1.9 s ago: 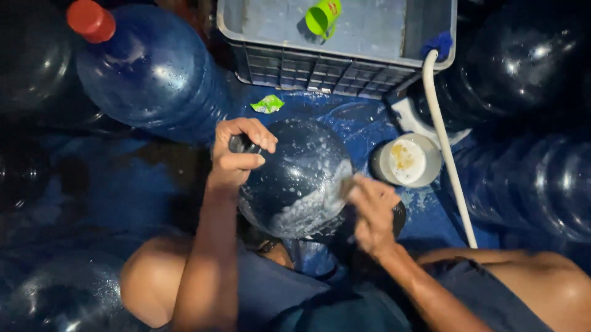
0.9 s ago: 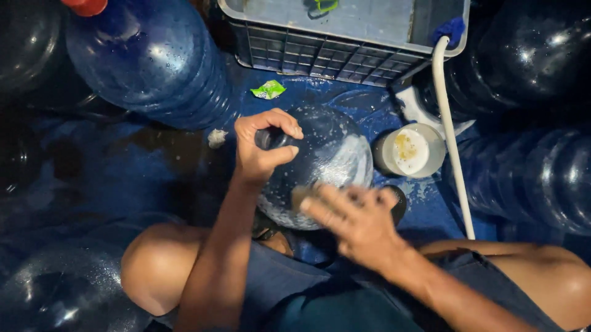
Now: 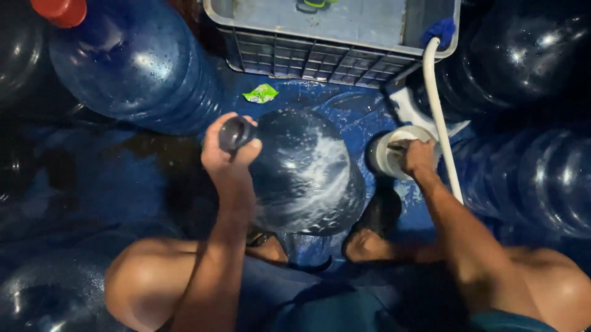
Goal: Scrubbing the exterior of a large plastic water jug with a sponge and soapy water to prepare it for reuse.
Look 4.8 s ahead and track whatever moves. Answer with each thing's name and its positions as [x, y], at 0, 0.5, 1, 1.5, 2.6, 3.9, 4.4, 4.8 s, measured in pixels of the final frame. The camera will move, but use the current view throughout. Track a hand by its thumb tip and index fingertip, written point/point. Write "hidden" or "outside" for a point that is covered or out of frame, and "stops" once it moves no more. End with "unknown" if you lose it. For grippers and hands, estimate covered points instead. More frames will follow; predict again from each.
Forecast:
large blue water jug with red label: [300, 172] [298, 172] [293, 163] [296, 159] [294, 171] [305, 180] [310, 200] [314, 200]
small brown scrubbing brush: [399, 148] [382, 143] [345, 151] [298, 193] [338, 148] [311, 200] [314, 144] [309, 140]
left hand: [260, 140]/[233, 118] [265, 132]/[243, 122] [255, 119]/[239, 114] [247, 112]/[232, 107] [268, 128]/[256, 119] [291, 158]/[285, 145] [300, 170]/[293, 152] [296, 164]/[285, 149]
right hand: [407, 153]/[406, 151] [389, 161]/[391, 131] [352, 182]/[347, 154] [316, 228]/[299, 197] [360, 176]/[343, 145] [342, 216]/[309, 199] [351, 166]/[310, 146] [339, 154]/[302, 132]

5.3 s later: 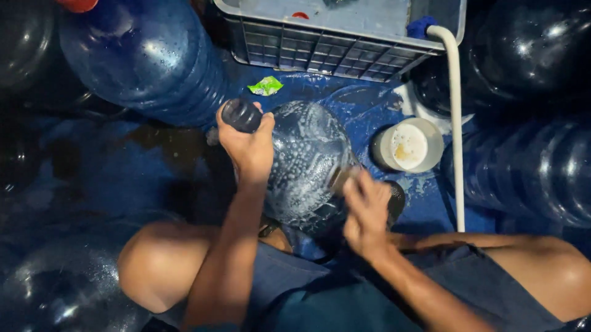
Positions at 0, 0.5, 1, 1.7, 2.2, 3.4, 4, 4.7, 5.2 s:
large blue water jug with red label: [305, 166] [297, 167] [301, 155] [304, 164] [308, 169] [305, 172] [312, 179] stops
small brown scrubbing brush: [343, 180] [331, 184] [358, 147] [357, 159] [356, 147] [333, 165] [344, 126] [327, 117] [351, 129]
left hand: [269, 116]/[243, 104] [260, 114]/[248, 102] [273, 134]/[256, 113] [279, 147]/[268, 122] [289, 151]/[281, 128] [283, 159]/[287, 135] [293, 162]/[290, 140] [282, 159]/[280, 133] [279, 155]/[273, 128]
right hand: [353, 204]/[342, 182] [349, 222]/[331, 185] [365, 175]/[367, 144] [372, 181]/[358, 157] [377, 173]/[359, 145] [358, 214]/[341, 165] [359, 143]/[347, 120] [349, 129]/[329, 111] [361, 144]/[355, 120]

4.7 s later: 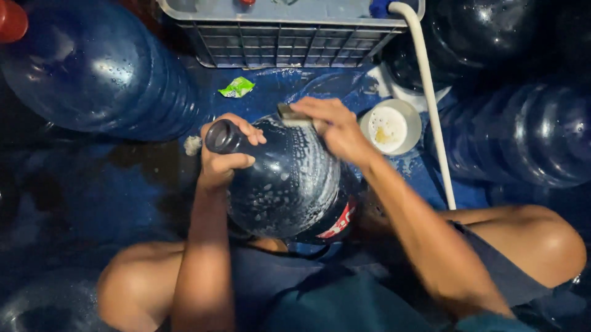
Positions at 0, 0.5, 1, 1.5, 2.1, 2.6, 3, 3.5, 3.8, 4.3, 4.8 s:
large blue water jug with red label: [284, 177] [285, 175] [277, 163] [236, 162] [291, 151] [291, 168] [289, 161] [296, 161] [298, 160] [262, 162] [256, 153]
small brown scrubbing brush: [295, 114] [322, 122] [329, 129] [351, 110] [395, 122] [369, 151] [336, 189] [271, 205] [355, 137] [383, 130] [315, 150]
left hand: [253, 163]/[247, 137] [251, 159]/[240, 133] [239, 141]/[226, 123] [182, 165]/[159, 151] [329, 163]/[311, 125] [336, 161]/[324, 140] [338, 167]/[323, 136] [310, 168]/[308, 141] [312, 170]/[311, 151] [187, 141]/[151, 113] [186, 119]/[163, 121]
right hand: [318, 123]/[295, 108] [334, 136]/[325, 113] [335, 151]/[336, 126] [355, 127]/[360, 105] [397, 130]/[399, 117] [300, 138]/[288, 126] [315, 213]/[321, 181] [273, 230]/[252, 215] [359, 156]/[361, 130] [382, 137]/[379, 138] [316, 169]/[318, 141]

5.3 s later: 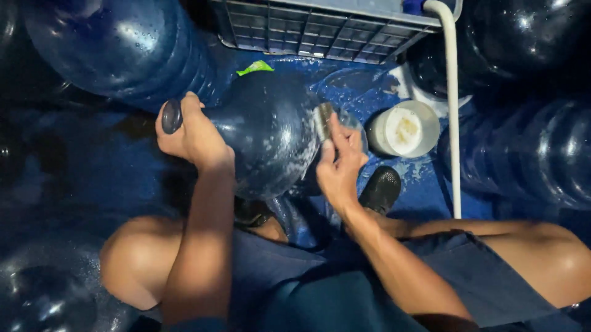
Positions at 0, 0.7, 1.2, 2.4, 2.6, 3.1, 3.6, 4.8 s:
large blue water jug with red label: [270, 135] [272, 127] [273, 125] [277, 131] [278, 135] [279, 139] stops
small brown scrubbing brush: [324, 123] [321, 152] [345, 144] [360, 137] [323, 124] [328, 125] [348, 134] [330, 124]
left hand: [191, 95]/[191, 105] [191, 96]/[172, 105] [187, 95]/[166, 103] [194, 95]/[181, 99] [207, 96]/[192, 95] [211, 105]/[189, 103] [212, 109]/[189, 106] [215, 106]/[196, 107]
right hand: [326, 143]/[330, 115] [308, 172]/[323, 146] [342, 176]/[346, 146] [353, 154]/[362, 135] [319, 147]/[328, 115] [333, 146]/[335, 119] [348, 154]/[354, 130] [334, 146]/[336, 117]

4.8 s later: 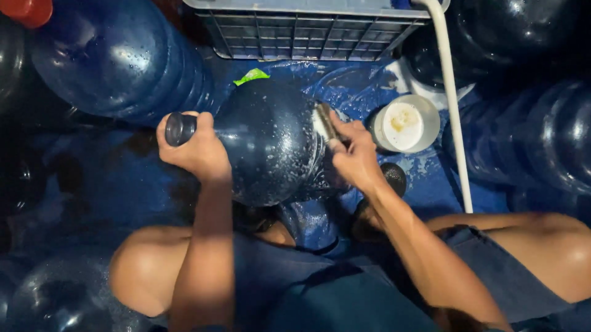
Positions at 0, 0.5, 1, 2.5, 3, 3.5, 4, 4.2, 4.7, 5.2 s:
large blue water jug with red label: [272, 143] [270, 132] [267, 138] [274, 151] [276, 131] [275, 144] [278, 140] [280, 147] [277, 142] [278, 141]
small brown scrubbing brush: [325, 123] [313, 142] [309, 97] [343, 123] [401, 118] [404, 119] [318, 155] [316, 98] [311, 142] [321, 171]
left hand: [207, 115]/[189, 118] [186, 111]/[175, 117] [195, 115]/[180, 118] [208, 121]/[180, 117] [199, 127]/[167, 116] [196, 116]/[176, 117] [205, 122]/[186, 122] [222, 121]/[200, 118] [206, 116]/[187, 117] [204, 117]/[188, 117]
right hand: [331, 144]/[331, 115] [301, 161]/[318, 133] [313, 111]/[317, 94] [350, 127]/[348, 124] [390, 138]/[403, 119] [403, 130]/[409, 116] [308, 174]/[317, 148] [327, 106]/[323, 93] [325, 164]/[316, 145] [332, 172]/[331, 183]

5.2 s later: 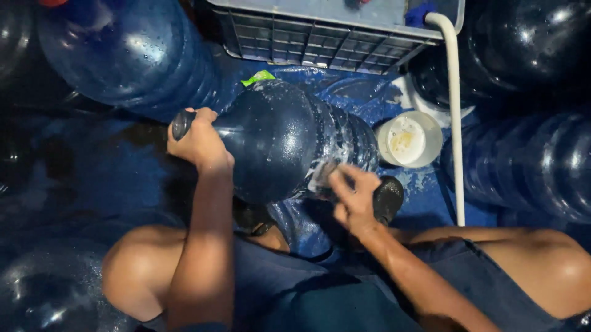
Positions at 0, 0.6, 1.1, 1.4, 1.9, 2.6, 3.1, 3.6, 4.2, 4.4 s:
large blue water jug with red label: [282, 143] [284, 148] [281, 155] [282, 156] [290, 155] [282, 151] [284, 147] [286, 145] [294, 151] [291, 158]
small brown scrubbing brush: [323, 176] [319, 158] [328, 172] [330, 128] [341, 116] [345, 138] [317, 163] [329, 176] [330, 189] [348, 140]
left hand: [210, 114]/[193, 113] [229, 114]/[211, 104] [221, 109]/[201, 108] [232, 112]/[206, 107] [256, 135]/[231, 116] [243, 133]/[220, 109] [239, 123]/[216, 102] [232, 126]/[209, 108] [239, 108]/[214, 104] [255, 122]/[234, 114]
right hand: [334, 178]/[332, 189] [337, 174]/[328, 152] [345, 190]/[333, 171] [329, 145]/[336, 124] [349, 132]/[350, 112] [350, 158]/[352, 131] [328, 184]/[321, 161] [339, 194]/[330, 173] [307, 210]/[327, 186] [346, 157]/[353, 141]

